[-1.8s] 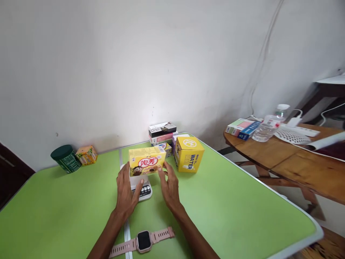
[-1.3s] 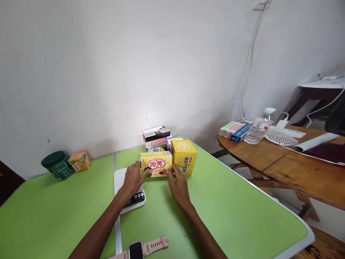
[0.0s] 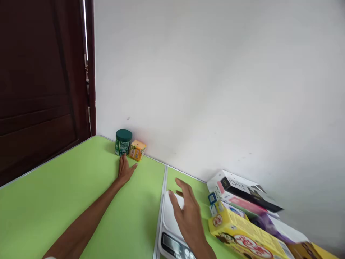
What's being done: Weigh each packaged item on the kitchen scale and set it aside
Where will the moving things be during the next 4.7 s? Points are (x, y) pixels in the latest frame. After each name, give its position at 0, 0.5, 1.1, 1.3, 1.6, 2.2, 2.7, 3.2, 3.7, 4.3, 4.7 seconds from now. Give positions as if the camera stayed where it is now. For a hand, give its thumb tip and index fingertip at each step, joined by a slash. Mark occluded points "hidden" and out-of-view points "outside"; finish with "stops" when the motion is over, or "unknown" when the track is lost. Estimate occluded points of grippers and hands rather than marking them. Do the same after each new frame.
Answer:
small orange packet: (137, 150) (138, 149) (131, 182) (154, 190) (191, 213) (192, 213) (193, 215) (193, 215) (232, 237) outside outside
left hand: (136, 162)/(128, 151) (139, 159)/(132, 150) (129, 193)/(123, 185) (147, 204)/(140, 194) (182, 223)/(175, 211) (182, 226)/(170, 197) (157, 199)/(151, 190) (179, 209)/(167, 187) (250, 258)/(226, 243) outside/(246, 243) outside/(204, 219)
right hand: (171, 192)/(174, 179) (136, 152)/(142, 148) (129, 190)/(138, 181) (148, 201)/(159, 193) (184, 219)/(196, 216) (205, 233)/(210, 215) (226, 246)/(218, 233) (195, 234)/(213, 222) (232, 255)/(248, 233) outside outside

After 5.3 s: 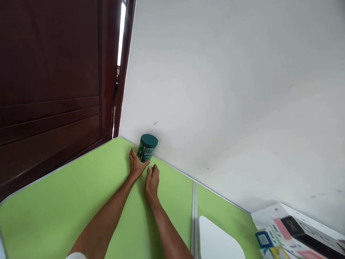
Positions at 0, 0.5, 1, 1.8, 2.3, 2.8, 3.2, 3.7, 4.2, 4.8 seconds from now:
dark green lidded tub: (147, 147) (148, 147) (141, 181) (257, 258) outside outside (247, 249) outside hidden outside
left hand: (150, 161)/(134, 148) (152, 158)/(142, 148) (146, 199)/(134, 181) outside/(224, 233) outside outside unknown
right hand: (151, 167)/(154, 164) (149, 153)/(150, 151) (133, 197)/(143, 185) outside/(250, 258) outside outside (234, 257)/(268, 248) outside unknown

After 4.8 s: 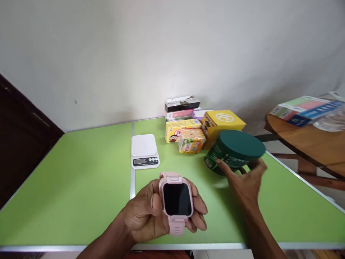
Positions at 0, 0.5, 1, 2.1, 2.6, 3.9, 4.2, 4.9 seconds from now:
small orange packet: (191, 140) (191, 140) (191, 140) (191, 140) (191, 141) (145, 140) stops
pink smartwatch: (177, 199) (173, 206) (141, 188) (157, 211) (147, 205) (146, 203) stops
left hand: (155, 200)/(195, 196) (68, 222)/(134, 182) (52, 183)/(106, 168) (162, 199)/(155, 210) (144, 202)/(147, 198) (140, 154)/(132, 139) (120, 155)/(117, 146) (144, 156)/(133, 140)

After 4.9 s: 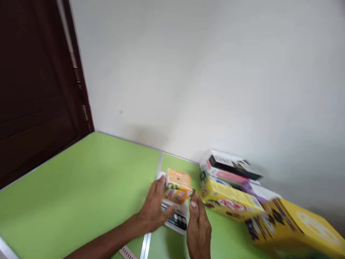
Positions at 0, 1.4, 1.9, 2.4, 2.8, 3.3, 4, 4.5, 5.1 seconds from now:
small orange packet: (178, 186) (120, 135) stops
dark green lidded tub: outside outside outside outside (202, 191) (177, 176) (176, 177) (179, 179) (141, 147)
left hand: (171, 207)/(163, 178) (125, 140)/(117, 138) (151, 153)/(140, 144) outside/(268, 241) (211, 221)/(195, 183) (179, 194)/(168, 164) (142, 169)/(140, 165) (178, 202)/(163, 166) (146, 157)/(134, 144)
right hand: (194, 203)/(190, 193) (132, 177)/(132, 166) outside unknown

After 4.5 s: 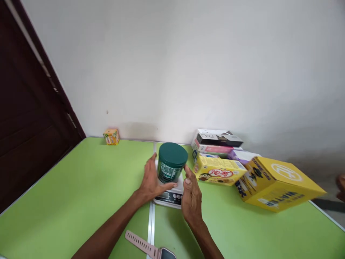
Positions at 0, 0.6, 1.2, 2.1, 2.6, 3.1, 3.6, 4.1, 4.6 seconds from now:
yellow snack box with red lettering: (219, 170) (219, 170) (219, 170) (219, 169) (183, 159) (169, 165) (169, 165) (155, 161) (108, 151)
dark green lidded tub: (171, 163) (133, 143) (127, 135) stops
left hand: (173, 184)/(155, 155) (139, 151)/(125, 141) (133, 140)/(120, 133) (220, 164)/(206, 154) (178, 155)/(171, 149) (136, 161)/(137, 158) (131, 162)/(133, 159) (148, 169)/(141, 156) (110, 156)/(99, 150)
right hand: (187, 179)/(184, 166) (134, 152)/(141, 145) (179, 179)/(178, 171) (239, 178)/(241, 172) (202, 179)/(201, 166) (200, 183)/(193, 178) (202, 184)/(196, 180) (169, 175)/(172, 164) (111, 157)/(120, 150)

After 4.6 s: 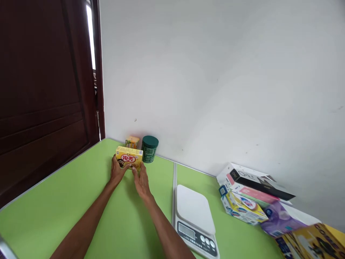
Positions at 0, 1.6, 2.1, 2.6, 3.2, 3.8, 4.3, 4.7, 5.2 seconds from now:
yellow snack box with red lettering: (129, 158) (130, 148) stops
yellow cube box marked WATER: (314, 243) (314, 243) (278, 237) (294, 253) (206, 195) (203, 196) (203, 196) (204, 197) (204, 194)
left hand: (130, 163)/(119, 154) outside/(252, 221) outside/(254, 221) outside/(260, 226) (195, 218)/(197, 183) (172, 194)/(166, 186) (185, 212)/(169, 182) (206, 229)/(186, 182) (204, 220)/(187, 184)
right hand: (134, 167)/(140, 160) outside outside/(314, 256) outside (221, 216)/(213, 216) (241, 226)/(224, 222) (241, 227)/(224, 223) (238, 225)/(223, 222) (237, 211)/(220, 201)

